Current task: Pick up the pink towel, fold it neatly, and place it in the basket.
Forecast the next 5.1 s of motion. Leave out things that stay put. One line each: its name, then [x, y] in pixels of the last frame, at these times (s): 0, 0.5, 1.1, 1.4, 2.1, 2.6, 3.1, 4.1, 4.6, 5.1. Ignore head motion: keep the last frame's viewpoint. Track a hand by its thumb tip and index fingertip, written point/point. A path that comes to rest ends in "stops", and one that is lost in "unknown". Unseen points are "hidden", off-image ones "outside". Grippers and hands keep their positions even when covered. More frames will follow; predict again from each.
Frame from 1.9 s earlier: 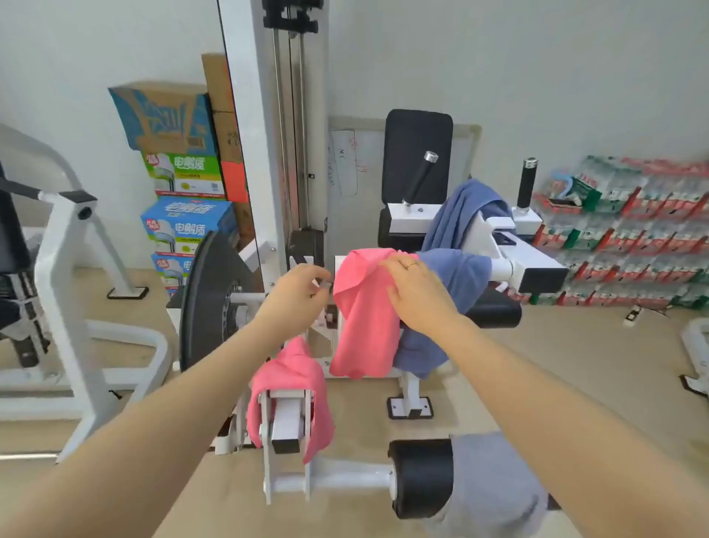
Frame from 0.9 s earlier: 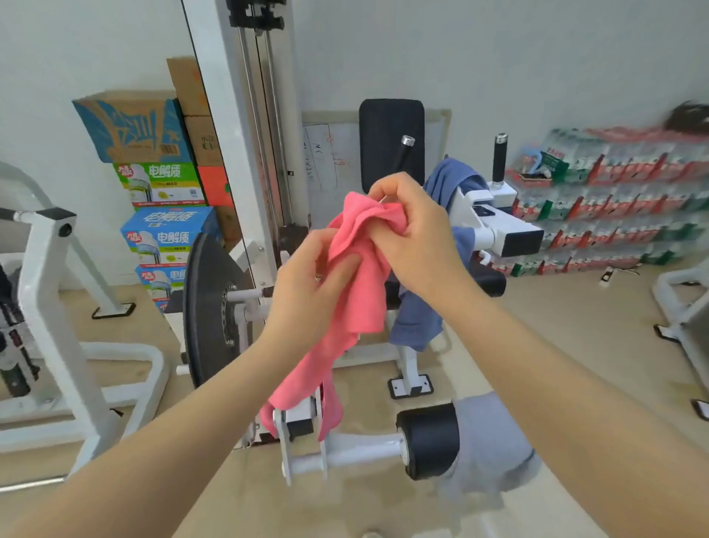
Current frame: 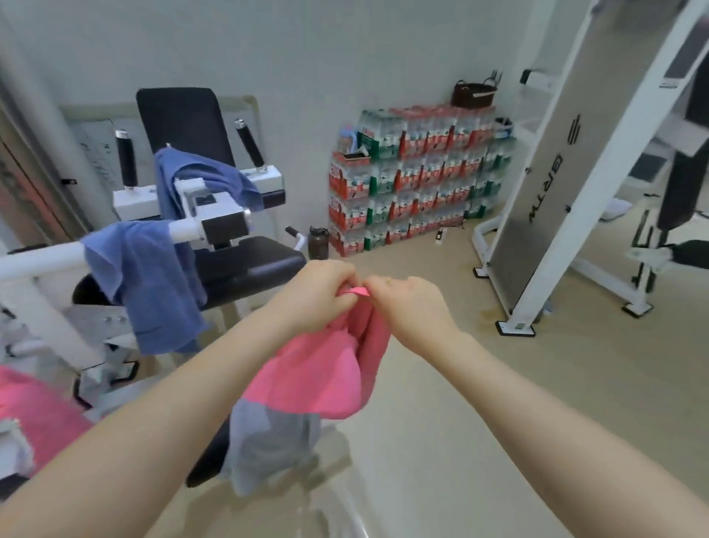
pink towel: [327, 364] [491, 284] [477, 180] [480, 156] [449, 125] [423, 107] [413, 116] [411, 115] [416, 104] [417, 101]
left hand: [357, 286]/[353, 291] [476, 228]/[466, 227] [445, 169]/[446, 171] [443, 146]/[443, 149] [413, 110]/[415, 112] [387, 97]/[386, 97] [373, 102]/[370, 105] [391, 106]/[375, 108] [385, 115]/[376, 116] [393, 107]/[395, 110]
right hand: [379, 304]/[381, 309] [524, 231]/[503, 217] [524, 146]/[520, 146] [528, 129]/[522, 129] [483, 102]/[479, 104] [457, 89]/[454, 91] [432, 96]/[429, 99] [413, 108]/[409, 107] [409, 102]/[402, 110] [418, 112]/[416, 114]

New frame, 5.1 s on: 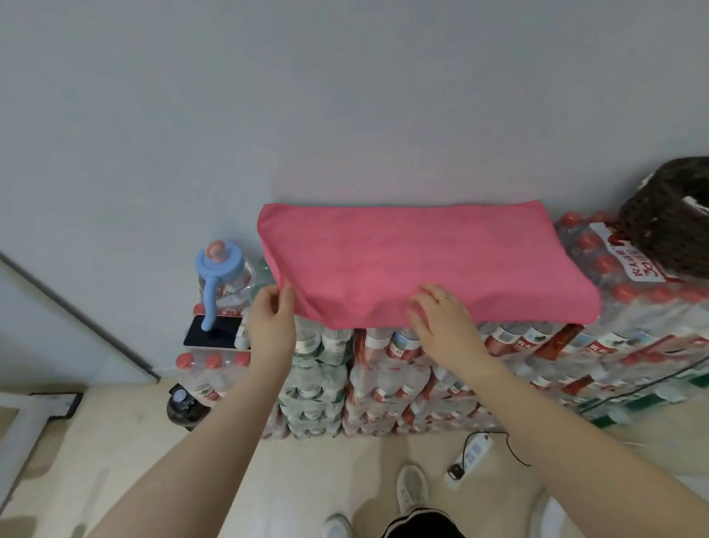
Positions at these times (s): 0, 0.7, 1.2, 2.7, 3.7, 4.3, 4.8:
pink towel: [421, 264] [494, 252] [498, 252] [490, 239] [496, 195] [427, 204] [389, 246]
left hand: [287, 285]/[294, 295] [510, 265]/[508, 261] [538, 268]/[552, 263] [535, 245]/[545, 250] [495, 83]/[512, 78] [403, 100]/[427, 92] [317, 112]/[327, 105]
right hand: [409, 309]/[409, 297] [592, 306]/[605, 312] [581, 266]/[583, 263] [541, 257]/[529, 247] [494, 222]/[498, 207] [438, 206]/[445, 189] [499, 235]/[498, 221]

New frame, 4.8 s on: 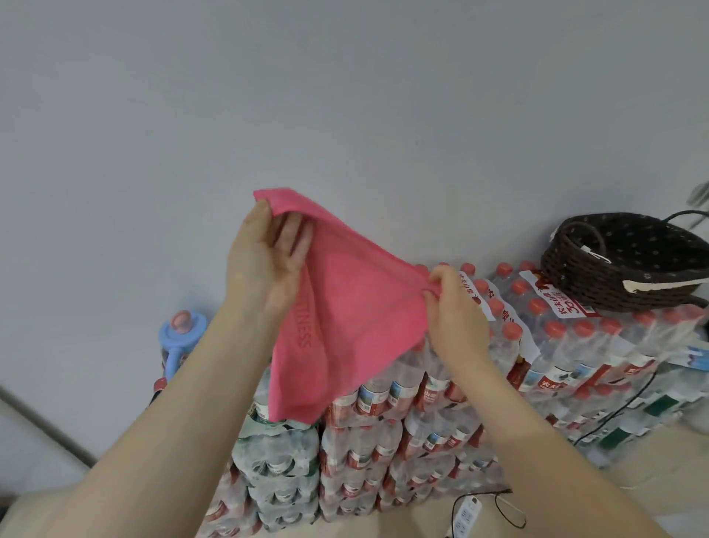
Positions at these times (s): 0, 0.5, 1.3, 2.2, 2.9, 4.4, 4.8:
pink towel: [338, 302] [368, 328] [424, 352] [418, 313] [418, 312] [431, 317] [428, 319]
left hand: [270, 199]/[277, 195] [284, 264]/[292, 237] [342, 289]/[339, 300] [341, 260]/[348, 259] [404, 295]/[384, 277] [375, 361]/[373, 362] [359, 367]/[355, 365]
right hand: [431, 286]/[429, 275] [487, 263]/[476, 258] [552, 284]/[559, 277] [474, 244]/[467, 242] [438, 287]/[426, 271] [509, 358]/[515, 335] [494, 368]/[504, 355]

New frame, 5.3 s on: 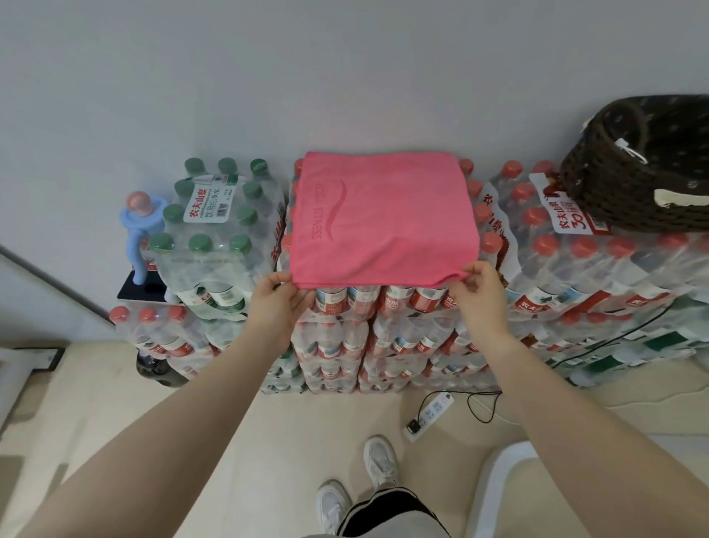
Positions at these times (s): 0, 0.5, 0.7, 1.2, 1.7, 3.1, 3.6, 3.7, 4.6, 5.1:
pink towel: [383, 220] [385, 217] [387, 216] [387, 219] [386, 221] [390, 191] [386, 204] [385, 202] stops
left hand: [293, 288]/[293, 279] [299, 279]/[298, 273] [305, 276]/[306, 272] [319, 271]/[318, 278] [302, 285]/[304, 287] [310, 148]/[317, 157] [310, 153]/[305, 171] [308, 151]/[306, 163] [363, 174]/[343, 157] [417, 175]/[408, 150]
right hand: [453, 280]/[458, 270] [476, 270]/[478, 269] [480, 265]/[485, 264] [478, 278]/[482, 261] [479, 272]/[479, 263] [468, 153]/[459, 154] [456, 155]/[455, 171] [456, 152]/[455, 166] [400, 174]/[395, 157] [445, 182]/[460, 191]

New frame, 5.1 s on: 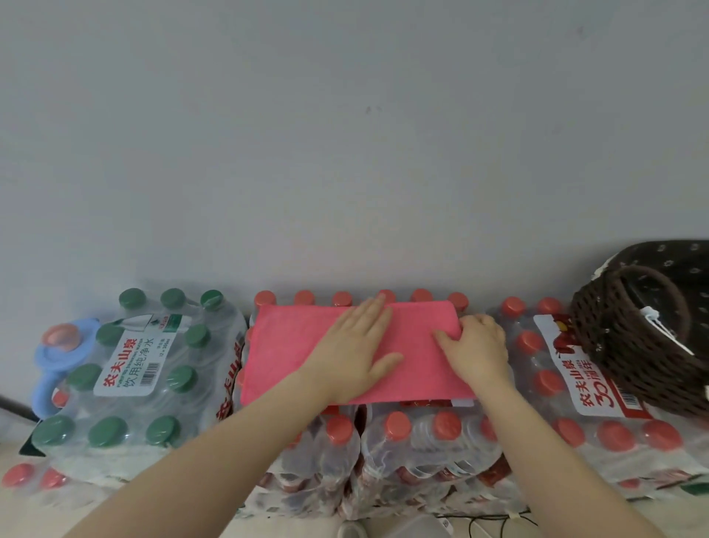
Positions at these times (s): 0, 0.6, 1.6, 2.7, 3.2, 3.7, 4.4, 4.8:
pink towel: [357, 353] [449, 345] [401, 336] [406, 341] [397, 333] [411, 329] [450, 339] [448, 336]
left hand: [399, 353]/[390, 298] [482, 366]/[467, 306] [415, 289]/[408, 275] [406, 306]/[406, 280] [384, 298]/[369, 307] [392, 286]/[383, 298] [454, 309]/[457, 316] [438, 353]/[462, 309]
right hand: [436, 328]/[453, 335] [511, 333]/[524, 331] [407, 326]/[409, 295] [407, 358]/[414, 297] [385, 338]/[421, 291] [385, 354]/[415, 323] [473, 360]/[486, 338] [462, 348]/[465, 318]

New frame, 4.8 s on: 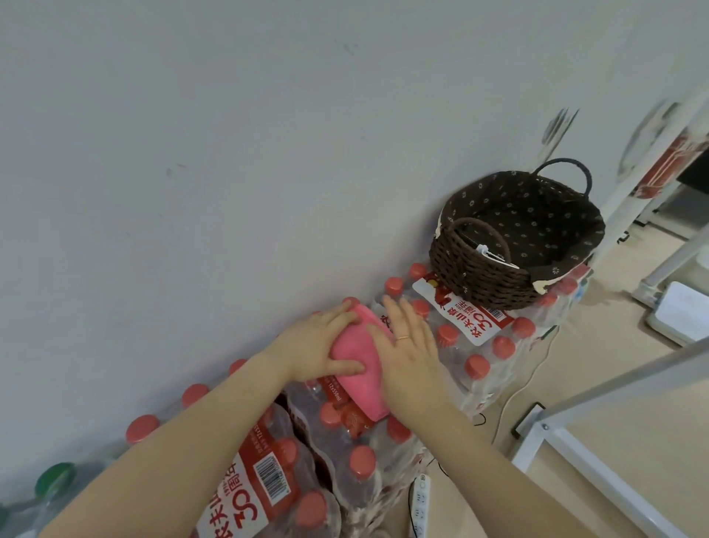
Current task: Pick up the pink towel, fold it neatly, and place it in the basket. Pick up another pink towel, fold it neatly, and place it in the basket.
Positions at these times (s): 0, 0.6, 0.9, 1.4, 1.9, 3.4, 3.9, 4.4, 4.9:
pink towel: [368, 357] [356, 358] [386, 327] [564, 182] [554, 196] [579, 215] hidden hidden hidden
left hand: [364, 371]/[360, 313] [338, 397]/[345, 310] [348, 352]/[358, 312] [498, 176]/[496, 165] [514, 187]/[512, 190] [325, 305]/[321, 287] unknown
right hand: [381, 354]/[369, 323] [365, 401]/[373, 334] [429, 318]/[420, 318] [579, 204]/[592, 168] [564, 214]/[573, 209] [359, 272]/[345, 275] outside unknown

